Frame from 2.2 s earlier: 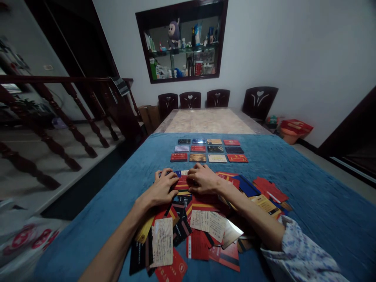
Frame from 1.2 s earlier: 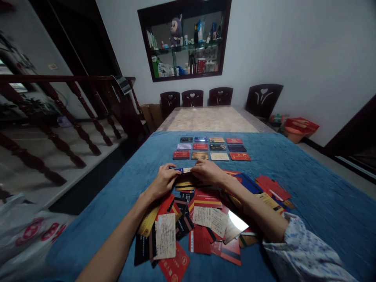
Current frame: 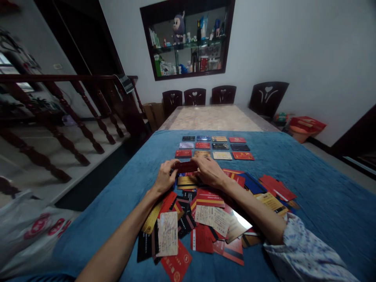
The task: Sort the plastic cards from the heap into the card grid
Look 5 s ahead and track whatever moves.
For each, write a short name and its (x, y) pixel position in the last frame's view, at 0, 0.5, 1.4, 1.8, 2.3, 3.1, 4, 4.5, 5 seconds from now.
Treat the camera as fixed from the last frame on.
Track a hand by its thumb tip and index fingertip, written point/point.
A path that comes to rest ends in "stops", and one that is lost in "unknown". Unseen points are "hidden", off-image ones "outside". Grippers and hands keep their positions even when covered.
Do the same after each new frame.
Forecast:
red card with gold stripe: (187, 167) (187, 167) (184, 168) (181, 158) (182, 152) stops
left hand: (175, 170)/(180, 163) (177, 172)/(182, 162) (175, 174)/(181, 162) (173, 166)/(179, 156) (175, 158)/(179, 151) (175, 157)/(179, 155) (176, 159)/(179, 155) (174, 160)/(177, 153) (168, 160)/(170, 155)
right hand: (196, 171)/(190, 160) (198, 169)/(191, 159) (194, 173)/(190, 163) (189, 165)/(189, 158) (190, 158)/(190, 153) (191, 158)/(190, 153) (192, 159)/(190, 155) (189, 157)/(188, 149) (185, 150)/(185, 153)

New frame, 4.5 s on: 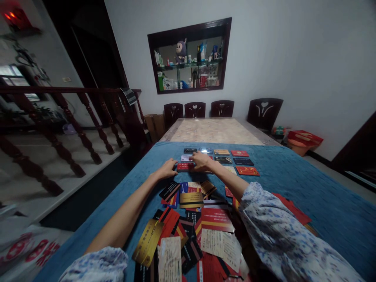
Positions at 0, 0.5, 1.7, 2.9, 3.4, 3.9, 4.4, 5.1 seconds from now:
black card with white text: (170, 190) (170, 190) (168, 191) (168, 188) (170, 184) stops
left hand: (176, 174)/(179, 166) (169, 173)/(172, 168) (170, 199)/(167, 194) (160, 189)/(159, 196) (160, 186)/(165, 186) (160, 189)/(165, 180) (160, 191)/(165, 179) (163, 189)/(167, 178)
right hand: (192, 171)/(190, 162) (188, 164)/(188, 167) (182, 192)/(171, 187) (176, 182)/(175, 184) (178, 179)/(174, 175) (180, 187)/(175, 176) (179, 189)/(173, 178) (180, 188)/(176, 175)

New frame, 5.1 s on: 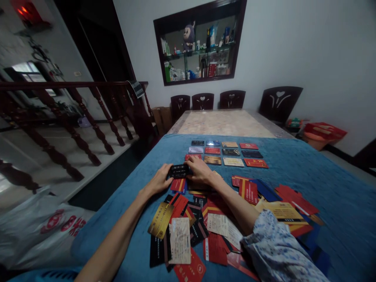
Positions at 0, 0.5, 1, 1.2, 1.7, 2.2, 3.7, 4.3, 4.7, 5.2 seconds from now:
black card with white text: (179, 171) (182, 165) (189, 155) (192, 151) (196, 143) stops
left hand: (172, 177)/(176, 167) (173, 172)/(178, 163) (181, 161)/(186, 154) (185, 157)/(189, 150) (190, 149)/(193, 143) (191, 145)/(194, 142) (190, 146)/(193, 141) (185, 148)/(188, 146) (180, 156)/(183, 154) (177, 172)/(179, 171)
right hand: (188, 176)/(184, 164) (189, 172)/(187, 162) (197, 163)/(194, 154) (199, 158)/(197, 151) (203, 149)/(201, 144) (204, 145)/(202, 141) (205, 146)/(203, 143) (206, 145)/(203, 143) (200, 150)/(199, 152) (189, 167)/(187, 170)

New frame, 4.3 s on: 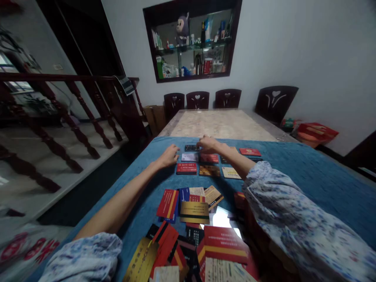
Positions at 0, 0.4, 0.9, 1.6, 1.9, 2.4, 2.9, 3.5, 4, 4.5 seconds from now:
red card with gold stripe: (168, 204) (168, 204) (168, 204) (168, 202) (169, 203) (167, 202) (165, 202) (166, 199) (165, 190) (165, 189)
left hand: (177, 155)/(181, 152) (171, 167)/(175, 164) (165, 190)/(169, 186) (171, 208)/(166, 202) (171, 214)/(168, 205) (161, 212)/(162, 212) (156, 210)/(162, 210) (161, 208)/(160, 213) (154, 194)/(160, 195) (155, 192)/(161, 187)
right hand: (202, 151)/(198, 149) (195, 159)/(194, 161) (182, 183)/(179, 185) (176, 199)/(171, 198) (177, 198)/(172, 197) (178, 198)/(173, 195) (177, 202)/(172, 199) (174, 200)/(170, 195) (177, 186)/(172, 186) (176, 187)/(169, 180)

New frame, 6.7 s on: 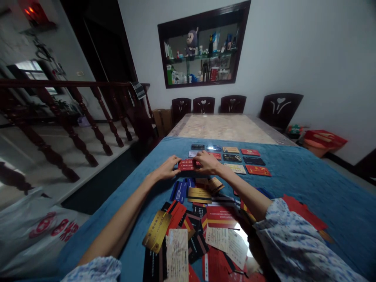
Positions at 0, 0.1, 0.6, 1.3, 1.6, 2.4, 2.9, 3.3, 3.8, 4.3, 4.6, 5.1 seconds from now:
red card with gold stripe: (186, 165) (188, 164) (191, 160) (192, 161) stops
left hand: (179, 171)/(184, 163) (181, 170)/(185, 162) (184, 166)/(189, 160) (186, 166)/(189, 163) (186, 166)/(189, 164) (185, 167)/(190, 160) (182, 168)/(186, 160) (176, 172)/(178, 166) (175, 180)/(175, 176) (181, 191)/(174, 188) (184, 197)/(176, 189) (180, 194)/(178, 185)
right hand: (196, 170)/(195, 166) (197, 169)/(196, 165) (199, 166)/(199, 162) (199, 167)/(200, 162) (200, 167)/(200, 162) (201, 168)/(201, 164) (200, 165)/(198, 157) (198, 162)/(193, 158) (191, 174)/(185, 169) (189, 186)/(181, 182) stops

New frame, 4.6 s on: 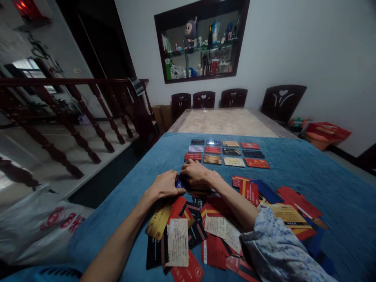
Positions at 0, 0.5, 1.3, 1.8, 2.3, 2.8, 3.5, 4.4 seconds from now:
dark blue card: (179, 182) (180, 181) (177, 172) (177, 171) (175, 169) (173, 168) stops
left hand: (184, 190)/(177, 183) (180, 187)/(178, 179) (171, 174)/(175, 177) (171, 173)/(174, 174) (170, 171)/(172, 170) (175, 173)/(170, 172) (166, 171)/(167, 167) (165, 177)/(170, 165)
right hand: (188, 181)/(180, 179) (187, 180)/(181, 177) (182, 171)/(180, 171) (183, 170)/(180, 169) (184, 170)/(180, 167) (183, 170)/(181, 168) (181, 168)/(176, 165) (183, 176)/(178, 164)

